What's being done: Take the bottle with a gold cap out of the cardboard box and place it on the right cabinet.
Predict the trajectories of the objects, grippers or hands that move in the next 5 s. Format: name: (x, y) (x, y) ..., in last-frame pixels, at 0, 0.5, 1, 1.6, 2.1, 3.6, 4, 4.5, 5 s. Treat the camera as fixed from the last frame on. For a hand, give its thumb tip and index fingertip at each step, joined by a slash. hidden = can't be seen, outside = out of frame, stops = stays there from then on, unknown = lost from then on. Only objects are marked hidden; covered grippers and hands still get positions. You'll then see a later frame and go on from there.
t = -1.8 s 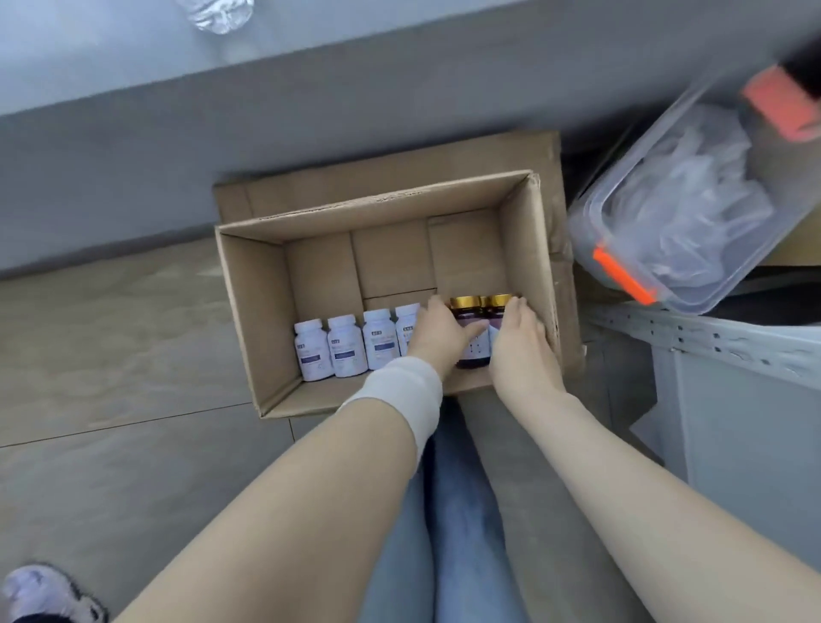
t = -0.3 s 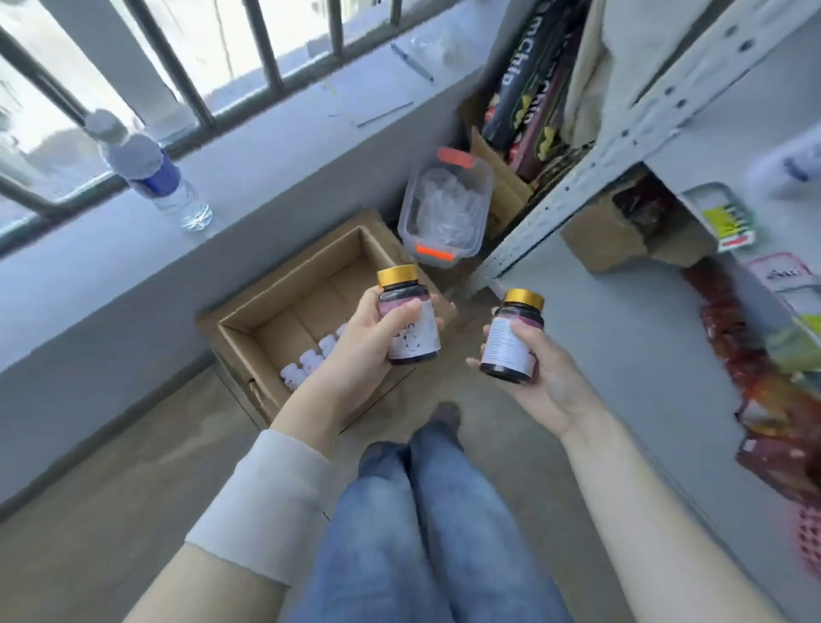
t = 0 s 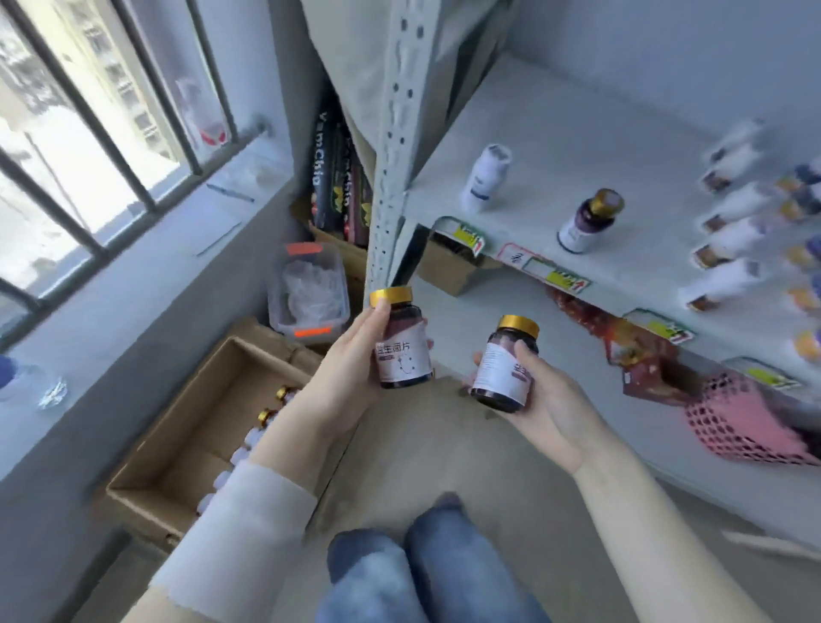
dark bottle with gold cap: (400, 339) (670, 193) (661, 99) (628, 87) (624, 90) hidden hidden hidden hidden
dark bottle with gold cap: (505, 365) (754, 264) (697, 158) (626, 121) (615, 123) hidden hidden hidden hidden
left hand: (385, 300)/(417, 308) (692, 167)/(681, 164) (671, 86)/(667, 78) (636, 89)/(634, 76) (636, 91)/(626, 78) (212, 465)/(184, 451) (227, 468)/(201, 461) (260, 420)/(243, 429) (264, 412)/(260, 418)
right hand: (510, 337)/(484, 344) (751, 274)/(710, 255) (673, 165)/(691, 148) (610, 127)/(631, 115) (595, 136)/(615, 115) (283, 390)/(274, 344) (265, 406)/(256, 378) (283, 408)/(291, 390) (290, 417)/(298, 394)

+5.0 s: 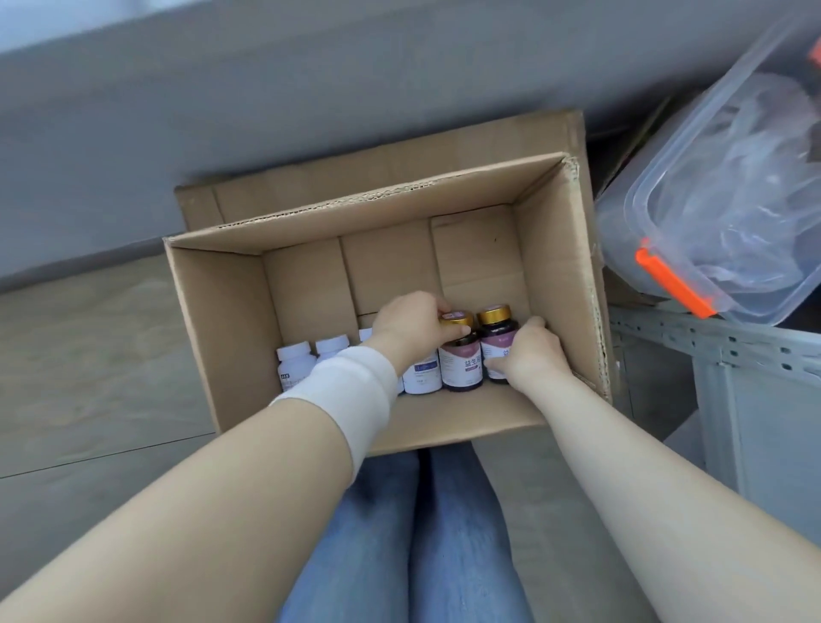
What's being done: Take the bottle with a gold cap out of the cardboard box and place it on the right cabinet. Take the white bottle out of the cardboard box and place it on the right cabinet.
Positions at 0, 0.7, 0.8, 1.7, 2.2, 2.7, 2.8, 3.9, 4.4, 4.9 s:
dark bottle with gold cap: (459, 351) outside hidden hidden hidden hidden hidden hidden hidden hidden

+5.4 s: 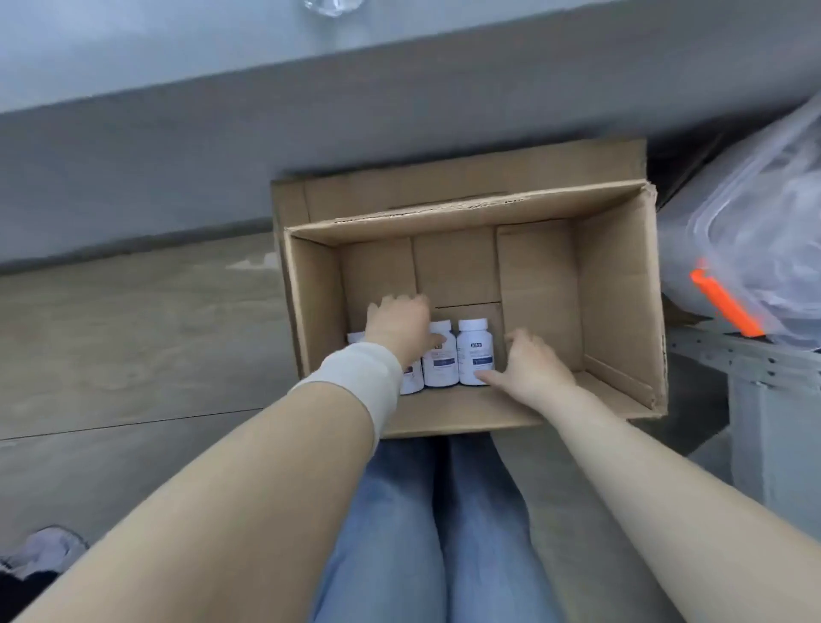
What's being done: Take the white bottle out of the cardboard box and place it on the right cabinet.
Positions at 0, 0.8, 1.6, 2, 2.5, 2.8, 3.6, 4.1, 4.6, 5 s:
white bottle with blue label: (440, 356) (491, 353) hidden hidden hidden hidden hidden hidden hidden hidden
white bottle with blue label: (475, 352) (614, 386) hidden hidden hidden hidden hidden hidden hidden hidden
left hand: (441, 337)/(419, 312) (499, 323)/(485, 292) unknown
right hand: (475, 370)/(509, 340) (579, 392)/(608, 363) unknown

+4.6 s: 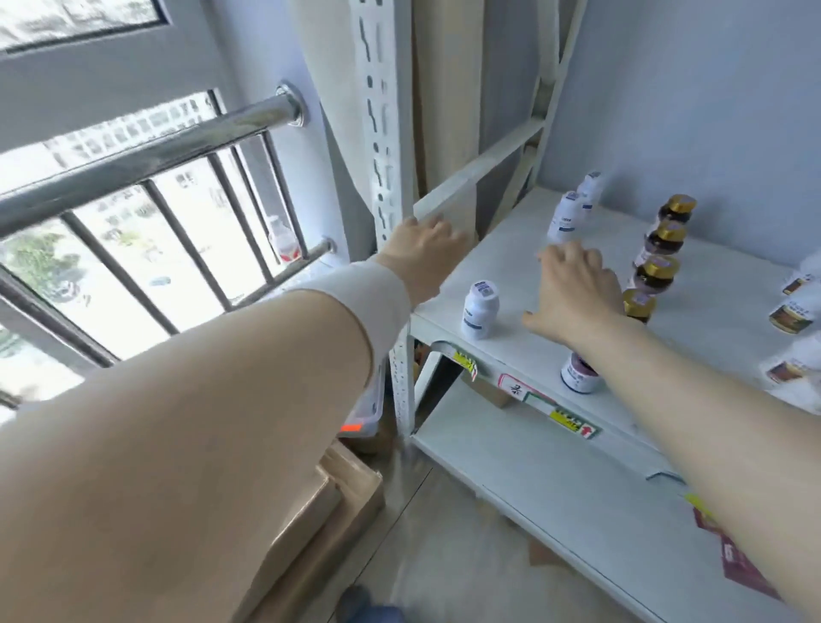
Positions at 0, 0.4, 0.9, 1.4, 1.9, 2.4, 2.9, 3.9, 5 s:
white bottle with blue label: (207, 592) (207, 592) (207, 592) (207, 592) (239, 585) (221, 559) (161, 470) (538, 218) (550, 243)
white bottle with blue label: (230, 572) (230, 572) (230, 572) (230, 572) (261, 566) (266, 521) (255, 479) (563, 256) (512, 278)
left hand: (434, 264)/(454, 230) (231, 507)/(232, 475) outside/(160, 615) (213, 574)/(198, 581) (233, 574)/(226, 589) (224, 540)/(217, 552) (177, 433)/(171, 451) (553, 215)/(547, 201) (560, 237)/(564, 215)
right hand: (520, 310)/(543, 257) (317, 480)/(329, 424) (215, 580)/(218, 538) (229, 567)/(242, 545) (246, 586)/(266, 564) (244, 541)/(271, 525) (229, 491)/(250, 479) (537, 266)/(578, 245) (507, 294)/(540, 262)

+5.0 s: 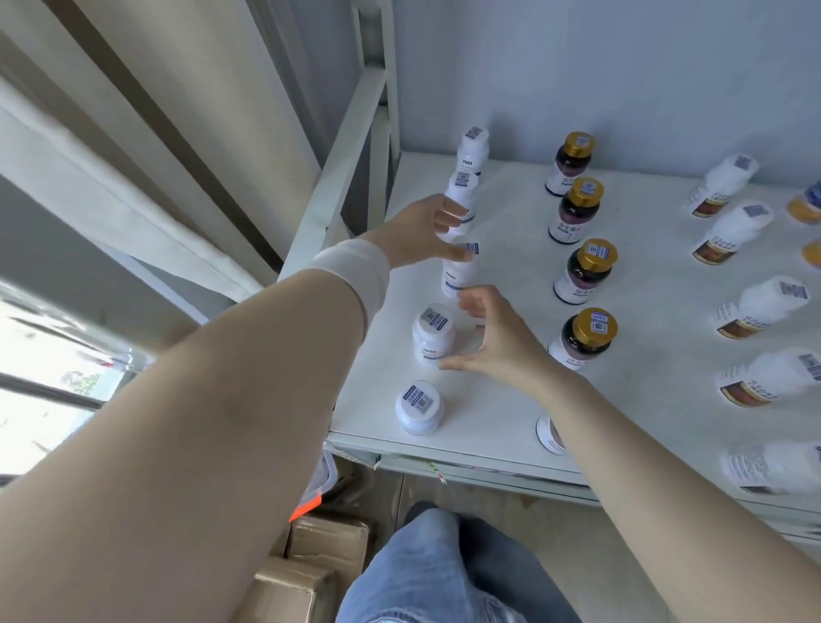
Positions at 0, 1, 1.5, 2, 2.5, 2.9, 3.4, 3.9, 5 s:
left hand: (471, 258)/(461, 218) (462, 278)/(451, 250) (465, 278)/(452, 242) (416, 222)/(406, 176) (441, 181)/(437, 137) (484, 176)/(470, 151) (472, 175)/(465, 146) (467, 180)/(450, 130) (538, 320)/(543, 268)
right hand: (437, 365)/(458, 296) (429, 359)/(444, 318) (430, 364)/(442, 337) (538, 212)/(531, 166) (501, 223)/(499, 178) (456, 221)/(461, 177) (439, 227)/(460, 193) (459, 222)/(483, 187) (648, 315)/(655, 266)

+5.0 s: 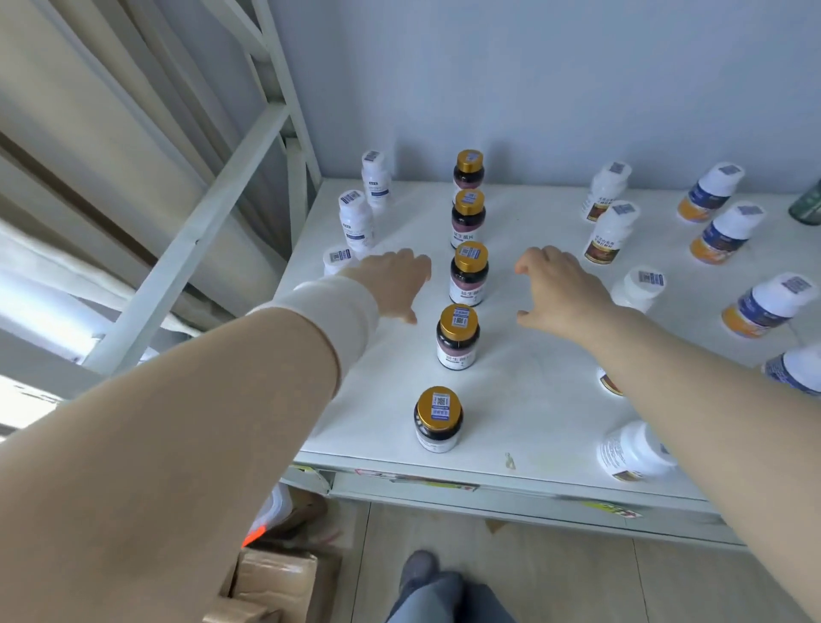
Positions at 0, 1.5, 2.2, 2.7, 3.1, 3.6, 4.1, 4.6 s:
left hand: (416, 321)/(423, 272) (427, 332)/(437, 282) (423, 214)/(421, 182) (477, 189)/(461, 166) (468, 189)/(466, 166) (451, 190)/(445, 146) (519, 190)/(523, 134) (595, 280)/(598, 226)
right hand: (517, 310)/(523, 264) (496, 274)/(505, 229) (518, 238)/(518, 199) (448, 242)/(474, 216) (454, 238)/(468, 210) (488, 239)/(502, 187) (711, 247)/(696, 187) (716, 332)/(697, 272)

